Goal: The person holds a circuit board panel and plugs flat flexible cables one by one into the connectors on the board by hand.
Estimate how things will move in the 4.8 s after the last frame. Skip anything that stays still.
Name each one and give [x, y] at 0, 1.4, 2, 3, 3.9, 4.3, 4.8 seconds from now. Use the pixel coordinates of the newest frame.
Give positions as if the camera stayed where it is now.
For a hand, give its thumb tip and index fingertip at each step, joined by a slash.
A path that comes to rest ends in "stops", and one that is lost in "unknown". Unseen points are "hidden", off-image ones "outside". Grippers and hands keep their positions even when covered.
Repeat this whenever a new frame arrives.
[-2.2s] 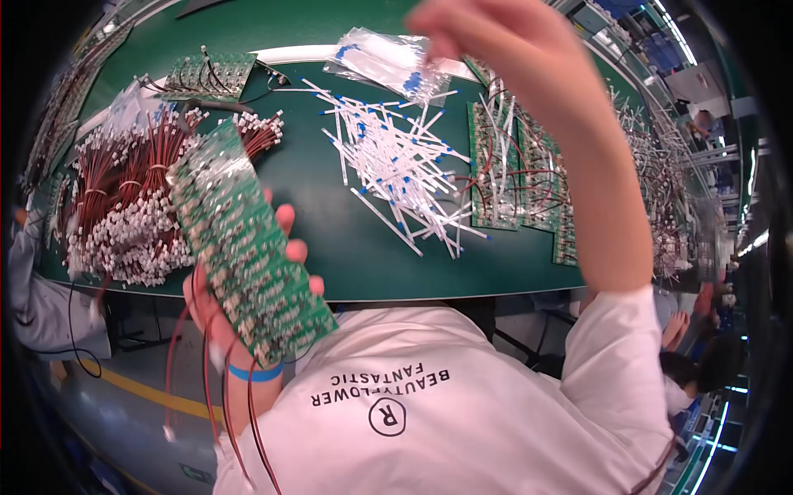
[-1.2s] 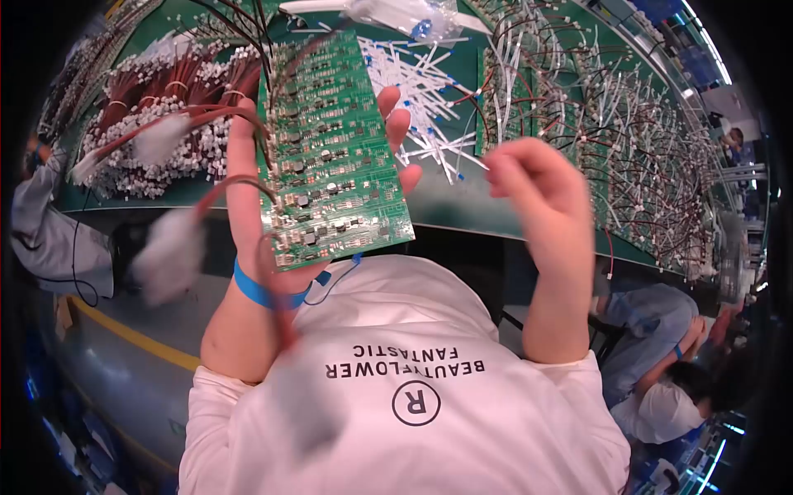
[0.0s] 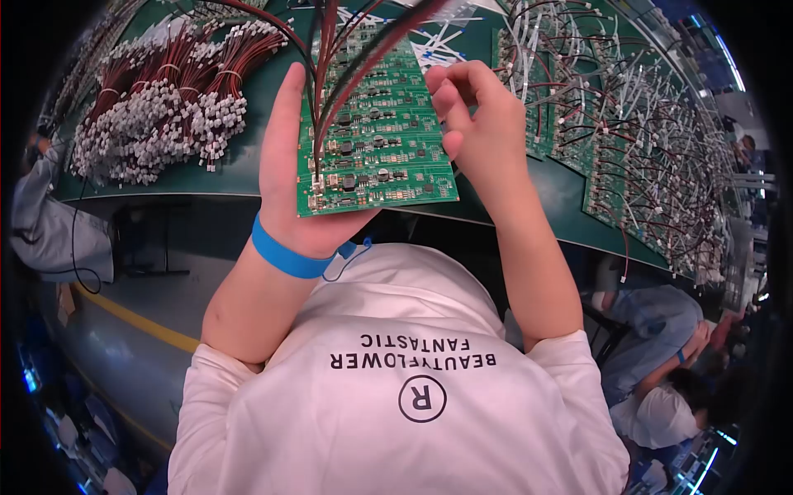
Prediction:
green circuit board panel with red-black wires: [372, 130] [394, 138] [389, 143] [402, 166] [407, 167] [408, 155] [375, 135]
white flat cable with blue tips: hidden [492, 176] [502, 146] [510, 198] [477, 181] [484, 128] [446, 122]
left hand: [308, 65]/[408, 55] [345, 70]/[444, 66] [343, 87]/[428, 80] [369, 94]/[456, 98] [368, 96]/[434, 102] [358, 92]/[437, 87] [324, 69]/[413, 71]
right hand: [444, 88]/[442, 80] [482, 196]/[484, 145] [472, 188]/[459, 176] [469, 212]/[475, 177] [496, 170]/[461, 146] [512, 177]/[474, 159] [475, 173]/[440, 169]

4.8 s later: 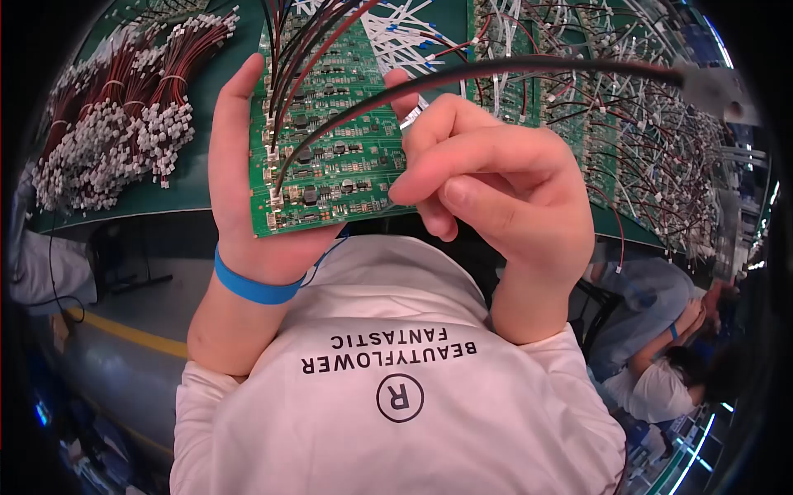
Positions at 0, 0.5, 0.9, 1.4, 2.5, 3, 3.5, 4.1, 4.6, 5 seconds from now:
green circuit board panel with red-black wires: [328, 134] [315, 112] [326, 117] [324, 94] [368, 184] [401, 177] [442, 202] [437, 172] [457, 165] [445, 165]
white flat cable with blue tips: [411, 118] [461, 220] [485, 220] [506, 221] [552, 215] [557, 132] [616, 153] [585, 193] [581, 201] [557, 187]
left hand: [258, 62]/[370, 50] [233, 66]/[343, 43] [244, 67]/[344, 47] [274, 57]/[345, 43] [272, 153]/[355, 144] [312, 134]/[416, 122] [286, 49]/[471, 30] [277, 41]/[468, 41] [318, 29]/[496, 52] [329, 42]/[485, 71]
right hand: [454, 185]/[407, 183] [417, 249]/[408, 220] [421, 271]/[413, 239] [442, 238]/[443, 214] [445, 184]/[453, 173] [456, 91]/[472, 80] [481, 102]/[511, 78] [472, 123]/[489, 90] [473, 118]/[488, 100] [472, 110]/[488, 93]

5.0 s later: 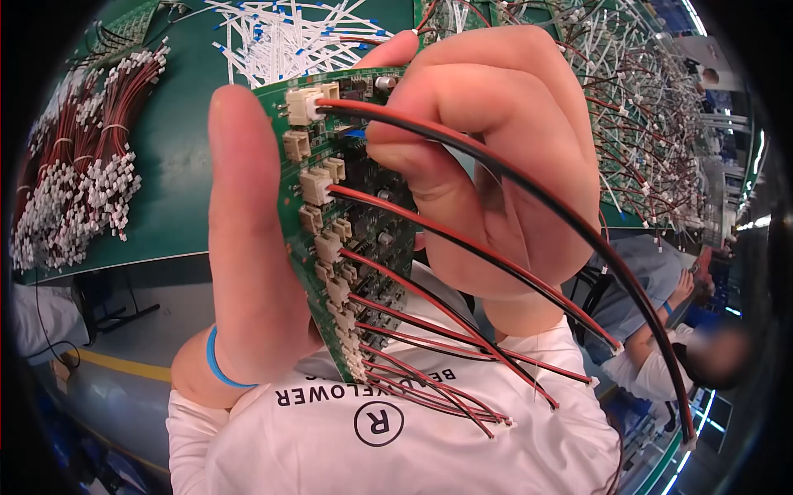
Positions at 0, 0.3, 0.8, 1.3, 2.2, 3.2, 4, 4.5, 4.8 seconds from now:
green circuit board panel with red-black wires: [353, 223] [351, 221] [349, 231] [351, 244] [357, 264] [251, 163] [164, 92] [241, 108] [259, 112]
white flat cable with blue tips: [511, 229] [486, 197] [470, 201] [462, 208] [440, 225] [154, 43] outside outside outside
white flat cable with blue tips: hidden hidden hidden hidden hidden hidden [313, 124] outside outside
left hand: [192, 98]/[396, 78] [203, 92]/[384, 55] [216, 98]/[380, 87] [229, 100]/[381, 109] [234, 115]/[396, 132] [156, 66]/[257, 20] [129, 15]/outside [191, 7]/outside [214, 13]/outside
right hand: [384, 138]/[406, 108] [349, 162]/[380, 109] [349, 144]/[373, 116] [354, 140]/[373, 124] [350, 163]/[363, 146] [417, 65]/[423, 70] [319, 99]/[326, 90] outside outside

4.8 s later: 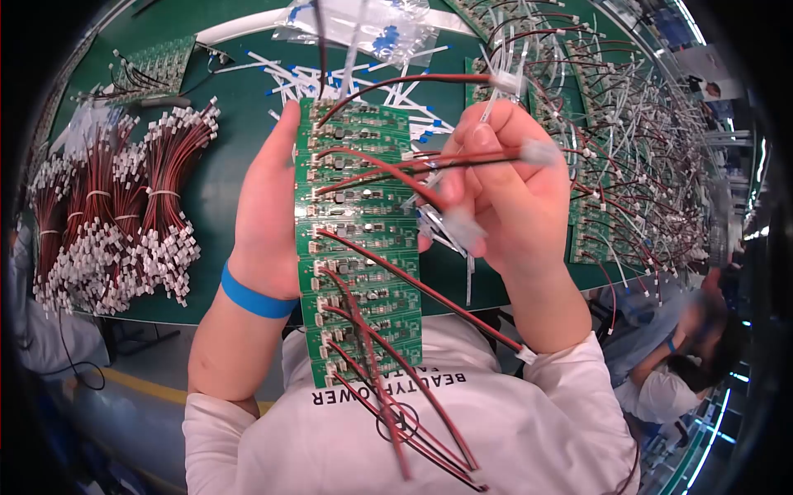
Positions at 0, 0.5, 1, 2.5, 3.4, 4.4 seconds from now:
green circuit board panel with red-black wires: [359, 235] [371, 238] [376, 235] [380, 222] [379, 237] [382, 233]
white flat cable with blue tips: [357, 35] [404, 79] [425, 98] [451, 185] [418, 218] [467, 188]
white flat cable with blue tips: [486, 114] [428, 157] [469, 151] hidden [471, 234] [478, 247]
left hand: [290, 104]/[395, 105] [311, 116]/[418, 133] [321, 122]/[430, 143] [335, 137]/[418, 144] [325, 133]/[426, 152] [326, 131]/[435, 153]
right hand: [472, 129]/[457, 139] [446, 128]/[434, 105] [431, 142]/[426, 138] [419, 185]/[421, 171] [408, 194]/[403, 163] [408, 205]/[414, 183]

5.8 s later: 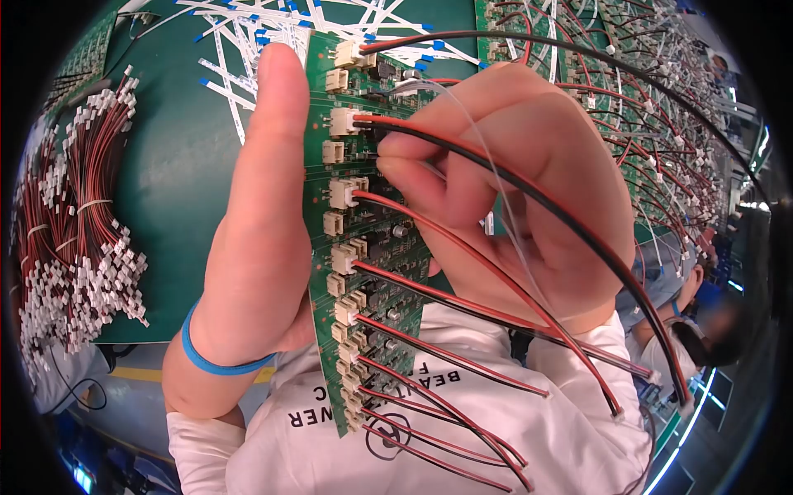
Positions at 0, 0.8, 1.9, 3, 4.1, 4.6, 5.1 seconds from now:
green circuit board panel with red-black wires: [369, 235] [381, 252] [367, 248] [165, 186] [276, 226] [274, 227] [307, 233]
white flat cable with blue tips: [489, 161] [332, 217] [549, 165] hidden [67, 324] [55, 341] [81, 356]
white flat cable with blue tips: hidden [511, 354] [505, 238] hidden [152, 401] [136, 399] [149, 391]
white flat cable with blue tips: hidden hidden hidden hidden outside [453, 78] [495, 114]
left hand: [258, 67]/[438, 87] [289, 76]/[434, 102] [215, 61]/[431, 85] unknown
right hand: [412, 237]/[418, 175] [377, 163]/[418, 179] [392, 187]/[402, 149] [352, 152]/[360, 128] [518, 37]/[493, 36] [475, 141]/[445, 148] [505, 149]/[473, 160]

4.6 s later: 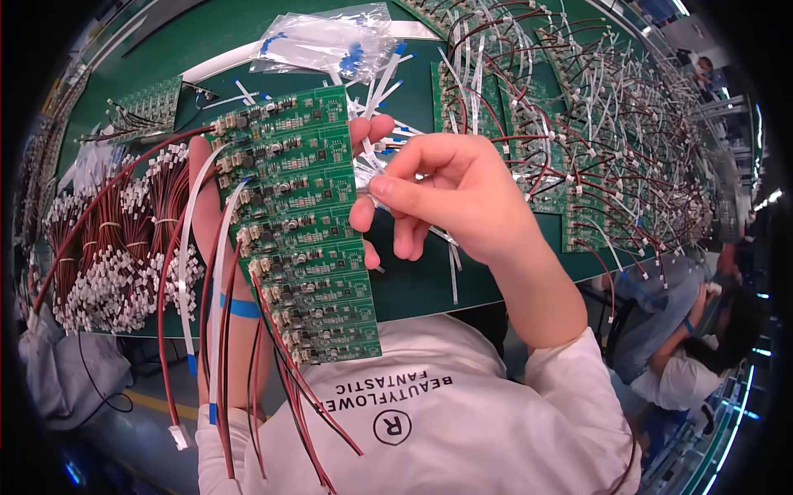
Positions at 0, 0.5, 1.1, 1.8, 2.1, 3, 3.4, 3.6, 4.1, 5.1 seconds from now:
green circuit board panel with red-black wires: [301, 220] [314, 229] [302, 232] hidden hidden hidden hidden hidden hidden [326, 243]
white flat cable with blue tips: [185, 245] [196, 257] [206, 211] hidden hidden hidden hidden hidden hidden [408, 175]
white flat cable with blue tips: [217, 285] [223, 287] [227, 236] hidden hidden hidden hidden hidden hidden [349, 232]
white flat cable with blue tips: [372, 161] [393, 173] [513, 213] [410, 216] [411, 209] [409, 215] [409, 218] [408, 213] [409, 211] [393, 197]
left hand: [199, 133]/[331, 94] [251, 117]/[371, 118] [213, 120]/[343, 109] unknown
right hand: [381, 186]/[375, 193] [393, 187]/[393, 198] [501, 187]/[482, 177] [327, 219]/[327, 204] [329, 214]/[334, 201] [346, 218]/[337, 203] [341, 221]/[331, 211] [337, 216]/[327, 208] [335, 210]/[325, 205] [331, 218]/[324, 206]

